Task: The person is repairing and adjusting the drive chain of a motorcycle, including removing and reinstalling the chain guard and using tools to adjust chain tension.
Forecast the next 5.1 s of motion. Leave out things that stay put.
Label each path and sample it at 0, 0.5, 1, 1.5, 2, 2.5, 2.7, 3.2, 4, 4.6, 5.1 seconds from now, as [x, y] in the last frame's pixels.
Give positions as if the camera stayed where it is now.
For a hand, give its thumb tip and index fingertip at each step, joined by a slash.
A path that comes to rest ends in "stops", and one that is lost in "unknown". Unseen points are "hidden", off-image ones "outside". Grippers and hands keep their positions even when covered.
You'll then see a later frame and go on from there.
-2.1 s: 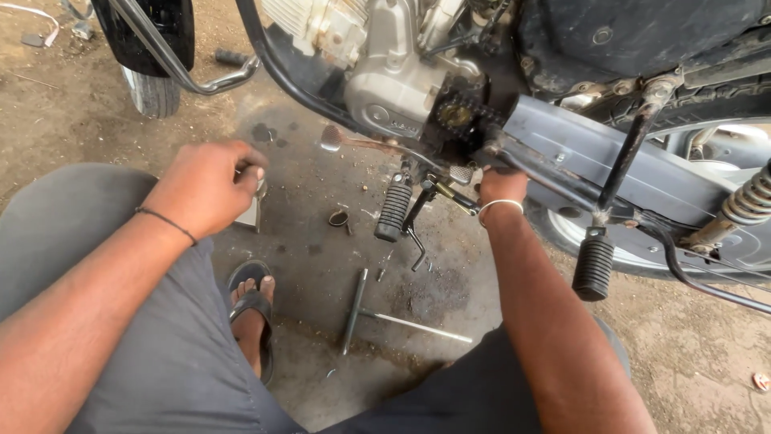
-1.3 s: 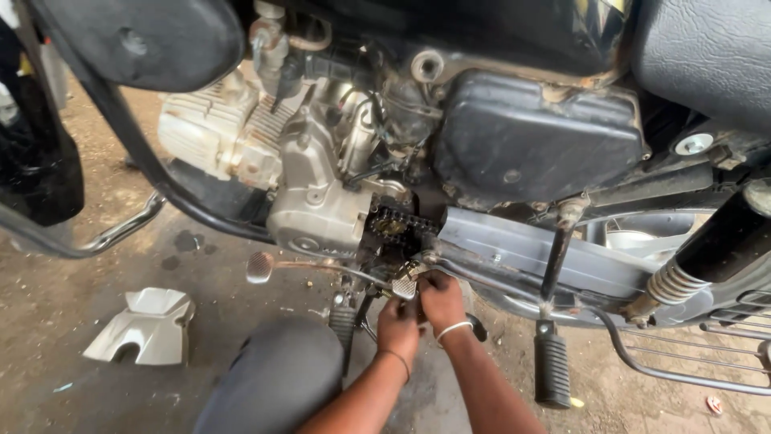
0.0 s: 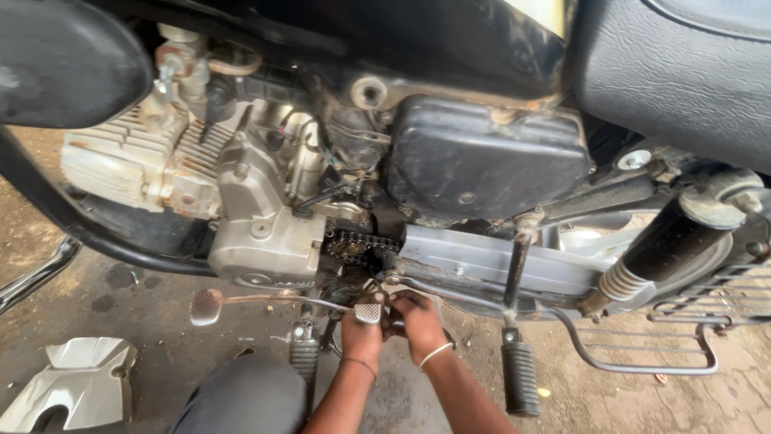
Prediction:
left hand: [379, 293]/[384, 301] [387, 302]/[386, 292] [381, 296]/[382, 291] [375, 306]/[376, 304] [366, 293]/[368, 284] [363, 280]/[361, 278] [362, 274]/[360, 272] [352, 282]/[361, 276] [347, 278]/[342, 272] [347, 270]/[346, 264] [365, 272]/[365, 266]
right hand: [396, 298]/[388, 298] [393, 292]/[388, 291] [386, 290]/[381, 291] [385, 303]/[385, 291] [379, 280]/[368, 287] [368, 282]/[359, 279] [370, 280]/[358, 279] [373, 284]/[360, 285] [359, 287]/[351, 291] [369, 285]/[358, 285] [361, 288]/[351, 289]

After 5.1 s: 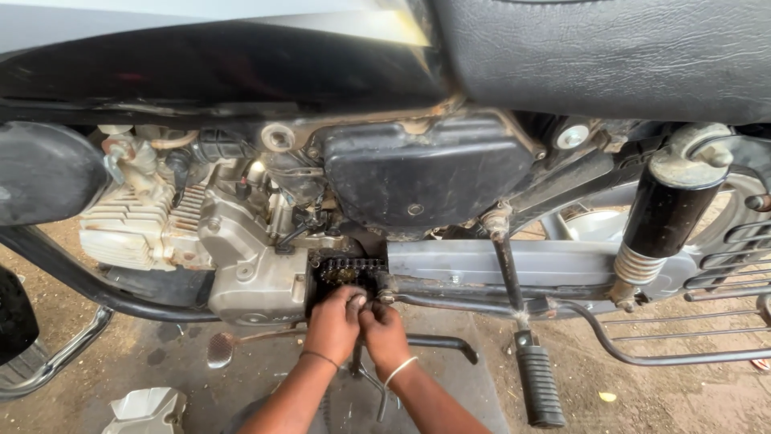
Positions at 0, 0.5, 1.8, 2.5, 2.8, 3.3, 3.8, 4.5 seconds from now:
left hand: [357, 295]/[358, 289] [354, 296]/[357, 293] [340, 286]/[338, 296] [353, 302]/[346, 311] [355, 300]/[346, 308] [345, 297]/[339, 295] [365, 317]/[363, 298] [366, 313]/[370, 309]
right hand: [360, 311]/[352, 313] [363, 309]/[354, 314] [376, 312]/[367, 310] [364, 311]/[355, 311] [367, 306]/[360, 310] [370, 305]/[363, 303] [378, 315]/[371, 316] [380, 319]/[380, 313]

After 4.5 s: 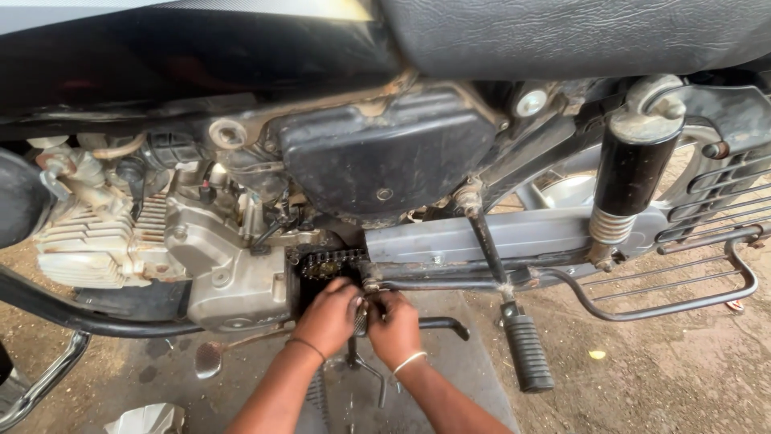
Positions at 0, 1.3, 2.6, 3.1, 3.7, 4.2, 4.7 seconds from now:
metal pliers with brown handles: hidden hidden outside outside [701, 111] [451, 376] [444, 367]
green-handled screwdriver: hidden hidden outside outside outside [363, 418] [363, 418]
right hand: [372, 306]/[371, 300] outside [551, 235]/[561, 212] outside [635, 175]/[668, 144] [440, 431]/[468, 399] [423, 428]/[454, 374]

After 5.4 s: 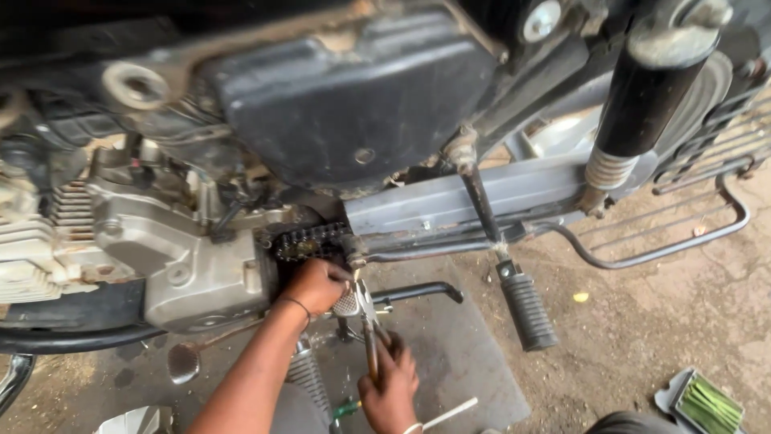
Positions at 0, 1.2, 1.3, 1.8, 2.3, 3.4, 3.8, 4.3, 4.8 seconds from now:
metal pliers with brown handles: [370, 325] [364, 319] [364, 320] [372, 314] [373, 340] [359, 313] [362, 312] [364, 328] [362, 310]
right hand: [367, 385]/[376, 337] [362, 370]/[371, 335] [360, 368]/[368, 335] [372, 364]/[373, 342] [370, 365]/[394, 349] [347, 371]/[356, 322] [361, 357]/[371, 322] [348, 362]/[341, 338] [366, 352]/[368, 322]

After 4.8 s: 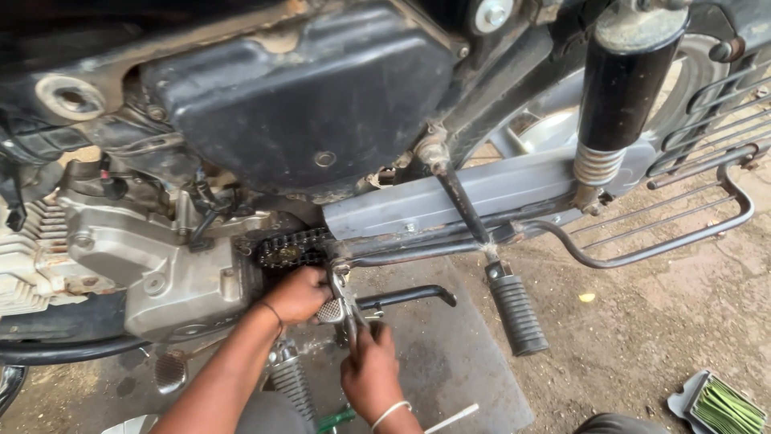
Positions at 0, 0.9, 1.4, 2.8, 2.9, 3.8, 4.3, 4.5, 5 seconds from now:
metal pliers with brown handles: [349, 316] [346, 333] [350, 315] [347, 318] [347, 318] [344, 327] [347, 321] [352, 324] [343, 329]
left hand: [335, 289]/[341, 293] [330, 278]/[331, 289] [332, 283]/[333, 285] [333, 289]/[335, 294] [332, 291]/[336, 296] [325, 284]/[322, 297] [331, 285]/[326, 302] [334, 287]/[333, 297] [328, 284]/[330, 286]
right hand: [354, 359]/[357, 328] [341, 366]/[336, 354] [351, 359]/[346, 328] [348, 360]/[341, 352] [349, 360]/[341, 351] [343, 360]/[338, 355] [341, 360]/[328, 344] [339, 361]/[329, 336] [332, 382]/[324, 347]

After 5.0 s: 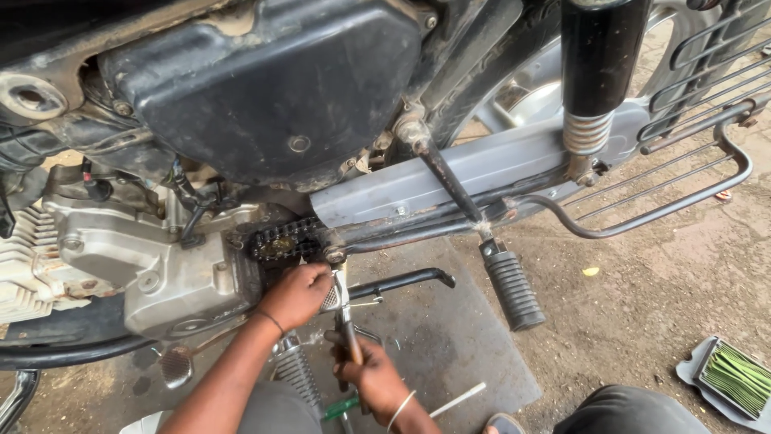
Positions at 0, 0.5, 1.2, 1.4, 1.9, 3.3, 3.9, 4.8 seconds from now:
metal pliers with brown handles: [346, 322] [345, 320] [357, 316] [362, 316] [367, 316] [358, 311] [357, 310] [354, 323]
left hand: [328, 278]/[331, 281] [329, 278]/[332, 280] [327, 277]/[333, 282] [320, 275]/[334, 278] [331, 286]/[336, 284] [331, 285]/[335, 279] [334, 281]/[335, 282] [344, 278]/[341, 276]
right hand: [338, 374]/[328, 341] [339, 373]/[330, 351] [349, 365]/[339, 338] [351, 366]/[341, 338] [354, 362]/[349, 336] [378, 346]/[377, 320] [380, 344]/[377, 320] [342, 366]/[332, 352]

